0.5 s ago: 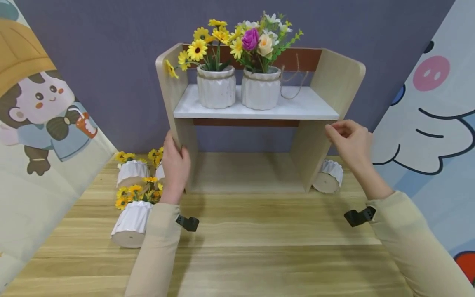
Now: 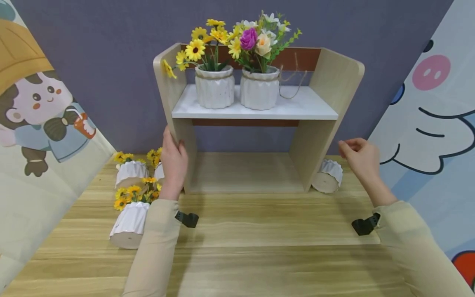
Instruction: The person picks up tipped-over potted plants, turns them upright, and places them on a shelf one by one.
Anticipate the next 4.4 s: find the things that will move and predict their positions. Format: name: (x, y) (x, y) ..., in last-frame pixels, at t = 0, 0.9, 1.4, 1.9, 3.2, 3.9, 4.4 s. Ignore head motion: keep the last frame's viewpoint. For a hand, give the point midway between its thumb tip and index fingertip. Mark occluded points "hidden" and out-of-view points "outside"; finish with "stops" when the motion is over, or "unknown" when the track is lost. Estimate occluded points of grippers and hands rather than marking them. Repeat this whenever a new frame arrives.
white pot with red succulent: (328, 177) (328, 177) (325, 177) (325, 176) (330, 178) (330, 186) (333, 191)
right hand: (346, 143) (342, 160) (335, 164) (332, 163) (337, 176) (340, 188) (345, 196)

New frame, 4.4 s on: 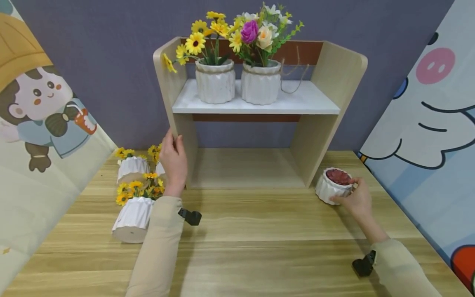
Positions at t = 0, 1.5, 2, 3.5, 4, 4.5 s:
white pot with red succulent: (334, 186) (335, 187) (339, 186) (326, 152) (326, 127) (322, 94)
right hand: (346, 191) (342, 179) (347, 178) (333, 138) (331, 109) (327, 72)

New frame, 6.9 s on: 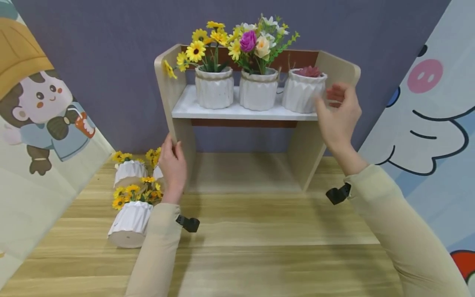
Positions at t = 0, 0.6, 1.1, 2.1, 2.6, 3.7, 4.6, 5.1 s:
white pot with yellow daisies: (131, 216) (131, 216) (131, 216) (141, 215) (141, 215) (145, 216) (148, 208) (153, 198)
left hand: (176, 136) (175, 147) (164, 159) (138, 203) (138, 204) (137, 208) (144, 209) (149, 199)
right hand: (329, 87) (339, 118) (333, 123) stops

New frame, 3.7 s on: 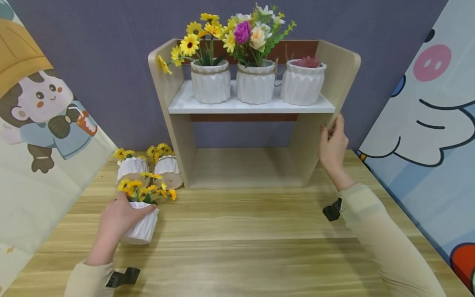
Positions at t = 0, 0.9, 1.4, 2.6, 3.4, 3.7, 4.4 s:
white pot with yellow daisies: (143, 212) (146, 205) (151, 195) (154, 195) (153, 194) (163, 193) (210, 192)
left hand: (138, 204) (144, 205) (150, 196) (154, 195) (155, 195) (165, 194) (213, 191)

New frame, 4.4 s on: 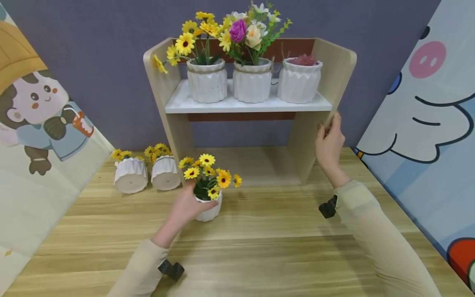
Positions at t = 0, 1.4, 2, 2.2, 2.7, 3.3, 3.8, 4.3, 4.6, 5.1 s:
white pot with yellow daisies: (208, 191) (238, 166) (254, 161) (259, 160) (268, 156) stops
left hand: (211, 190) (240, 167) (256, 162) (262, 161) (270, 156) (273, 154) (267, 162) (256, 171) (245, 176) (225, 184)

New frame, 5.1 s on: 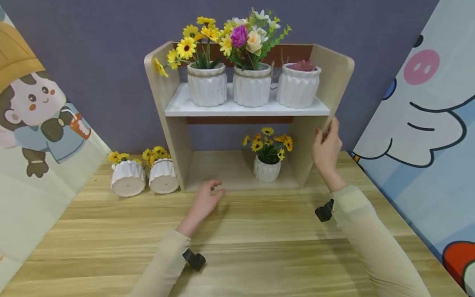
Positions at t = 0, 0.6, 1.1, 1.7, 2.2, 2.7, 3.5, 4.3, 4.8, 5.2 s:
white pot with yellow daisies: (162, 172) (162, 172) (162, 172) (164, 171) (164, 170) (163, 170) (157, 179) (153, 183) stops
left hand: (224, 187) (188, 189) (159, 172) (162, 162) (167, 161) (165, 165) (155, 185) (144, 196) (146, 194) (147, 186)

